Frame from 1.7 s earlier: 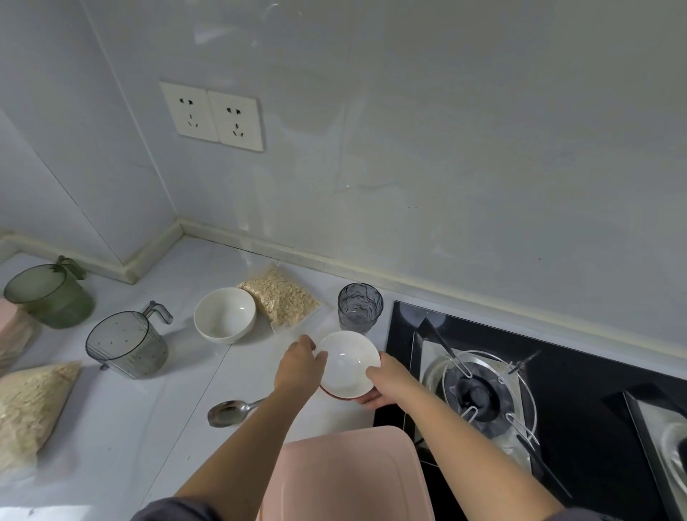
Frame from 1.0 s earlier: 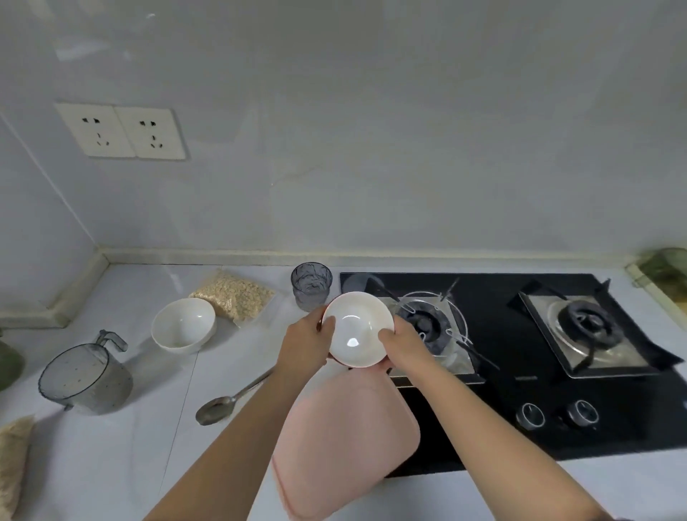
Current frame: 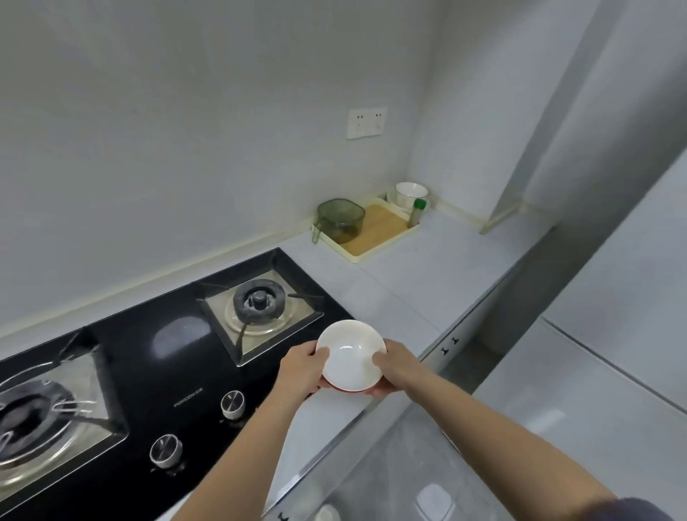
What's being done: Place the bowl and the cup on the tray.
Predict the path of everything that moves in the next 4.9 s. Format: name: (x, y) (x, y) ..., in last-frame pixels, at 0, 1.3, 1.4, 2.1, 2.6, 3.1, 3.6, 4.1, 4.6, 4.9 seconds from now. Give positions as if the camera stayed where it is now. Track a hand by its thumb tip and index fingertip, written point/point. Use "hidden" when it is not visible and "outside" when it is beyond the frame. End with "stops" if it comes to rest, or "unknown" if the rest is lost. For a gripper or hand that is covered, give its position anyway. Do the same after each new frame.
white bowl with red band: (351, 357) (421, 173) (418, 176) (412, 188) (411, 190) (416, 188) (416, 188) hidden hidden hidden
left hand: (323, 351)/(333, 349) (414, 168)/(413, 170) (410, 171)/(410, 172) (399, 186)/(400, 188) (401, 187)/(396, 186) (401, 196)/(395, 189) (345, 293)/(332, 281) (183, 485)/(155, 472) outside outside
right hand: (380, 361)/(365, 351) (432, 174)/(427, 175) (429, 176)/(424, 177) (424, 189)/(423, 190) (419, 190)/(425, 190) (413, 177)/(413, 174) (353, 261)/(347, 257) (206, 401)/(193, 393) outside outside

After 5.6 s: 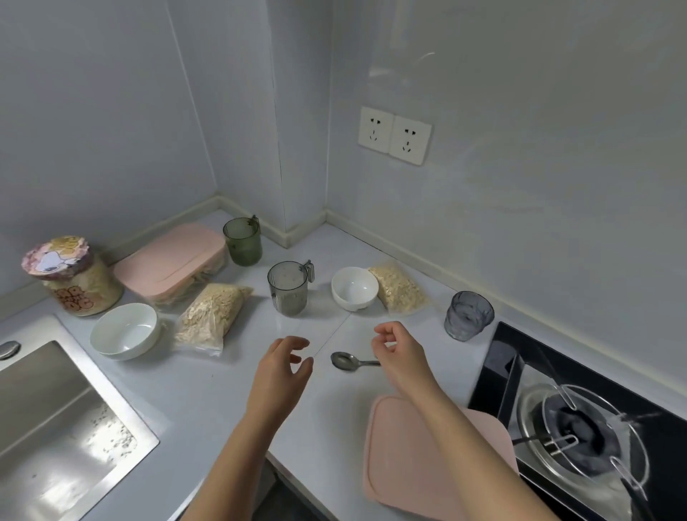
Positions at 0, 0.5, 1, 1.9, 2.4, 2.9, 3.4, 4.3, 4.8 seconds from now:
green ribbed mug: (243, 241) (243, 241) (249, 237) (273, 298) (276, 297) (420, 389) outside outside hidden
gray ribbed mug: (288, 288) (288, 288) (286, 285) (306, 323) (319, 320) (477, 432) outside hidden hidden
left hand: (309, 357)/(309, 343) (255, 279)/(256, 268) (253, 243)/(249, 213) (280, 311)/(290, 273) (281, 316)/(295, 275) (420, 419)/(444, 355) outside unknown
right hand: (376, 335)/(375, 328) (309, 275)/(308, 270) (270, 283)/(283, 248) (295, 328)/(299, 289) (306, 334)/(312, 288) (459, 457)/(478, 379) outside unknown

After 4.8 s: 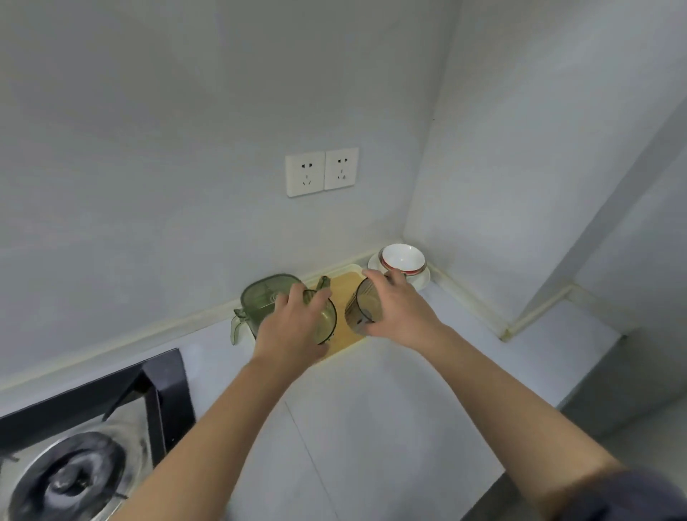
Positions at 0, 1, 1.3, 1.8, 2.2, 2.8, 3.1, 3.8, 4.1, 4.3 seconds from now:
green ribbed mug: (319, 318) (333, 266) (331, 265) (330, 259) (322, 270) hidden hidden hidden hidden hidden
gray ribbed mug: (366, 305) (354, 262) (353, 258) (354, 252) (351, 261) hidden hidden hidden hidden hidden
left hand: (329, 339)/(326, 284) (333, 286)/(333, 251) (330, 283)/(334, 246) (334, 283)/(328, 247) (269, 388)/(253, 348) outside unknown
right hand: (361, 322)/(365, 269) (350, 278)/(346, 250) (349, 273)/(346, 248) (349, 273)/(346, 242) (292, 344)/(283, 301) outside unknown

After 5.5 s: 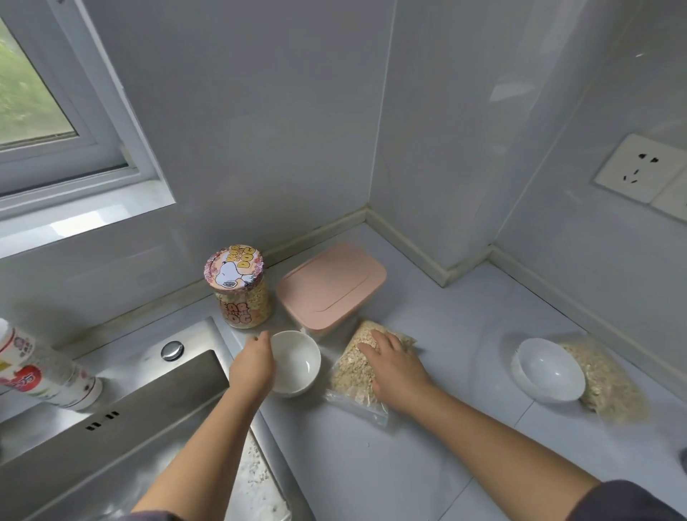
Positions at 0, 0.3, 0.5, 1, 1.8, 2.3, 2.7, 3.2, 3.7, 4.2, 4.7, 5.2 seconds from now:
plain white bowl: (291, 363) (306, 369) (363, 366) (583, 366) (558, 368) (573, 399) outside hidden hidden hidden hidden hidden
plain white bowl: (547, 371) (547, 371) (547, 371) (547, 371) (549, 388) (559, 422) outside hidden hidden hidden hidden hidden
left hand: (262, 357)/(266, 340) (268, 366)/(283, 349) (324, 359)/(337, 338) (534, 337)/(535, 339) (520, 345)/(512, 355) (529, 372)/(521, 375) (655, 463)/(633, 455) unknown
right hand: (378, 374)/(360, 338) (404, 381)/(388, 344) (466, 385)/(456, 349) (617, 383)/(598, 377) (588, 382)/(573, 368) (599, 400)/(585, 397) outside/(684, 507) unknown

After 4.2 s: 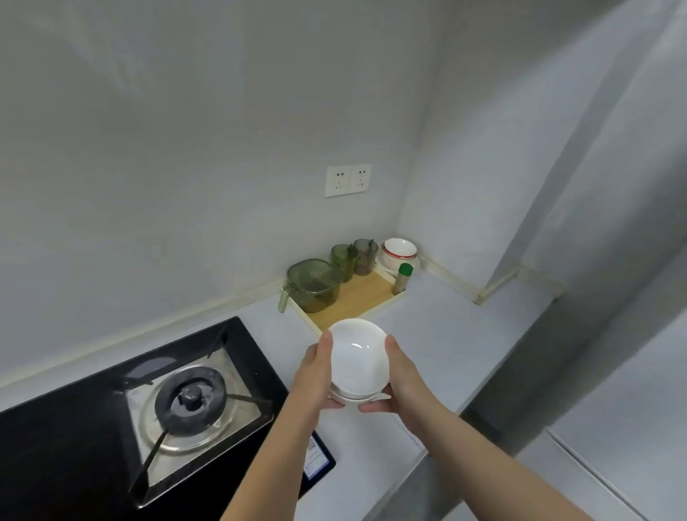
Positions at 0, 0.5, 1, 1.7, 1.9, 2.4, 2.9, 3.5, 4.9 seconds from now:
plain white bowl: (357, 358) (400, 261) (404, 236) (395, 249) (394, 249) (402, 239) stops
plain white bowl: (356, 385) (403, 276) (406, 247) (397, 261) (396, 262) (401, 251) stops
left hand: (328, 332)/(325, 340) (392, 242)/(392, 251) (400, 218)/(396, 228) (391, 230)/(388, 239) (389, 230)/(386, 239) (399, 227)/(399, 232) (346, 273)/(353, 266) outside unknown
right hand: (378, 338)/(371, 346) (431, 236)/(418, 249) (427, 216)/(421, 228) (418, 230)/(412, 242) (417, 230)/(411, 242) (420, 231)/(420, 231) (369, 259)/(361, 252) outside unknown

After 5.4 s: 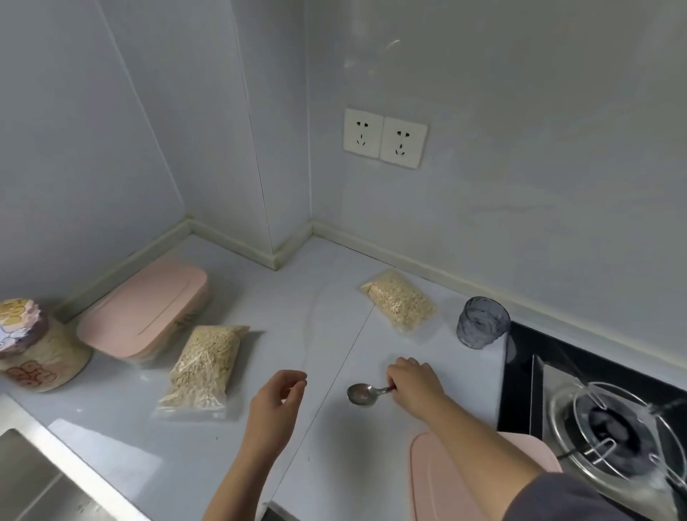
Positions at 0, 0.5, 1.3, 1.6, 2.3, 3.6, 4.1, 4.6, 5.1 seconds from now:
metal spoon: (385, 390) (509, 335) (563, 329) (589, 383) outside hidden hidden outside outside
gray textured glass tumbler: (482, 323) (482, 323) (483, 323) (488, 367) outside hidden outside outside outside
left hand: (300, 386)/(307, 380) (440, 342)/(430, 314) (505, 340)/(483, 309) (512, 383)/(495, 345) outside unknown
right hand: (399, 381)/(393, 379) (518, 344)/(516, 348) (565, 342)/(563, 346) (586, 399)/(578, 404) outside unknown

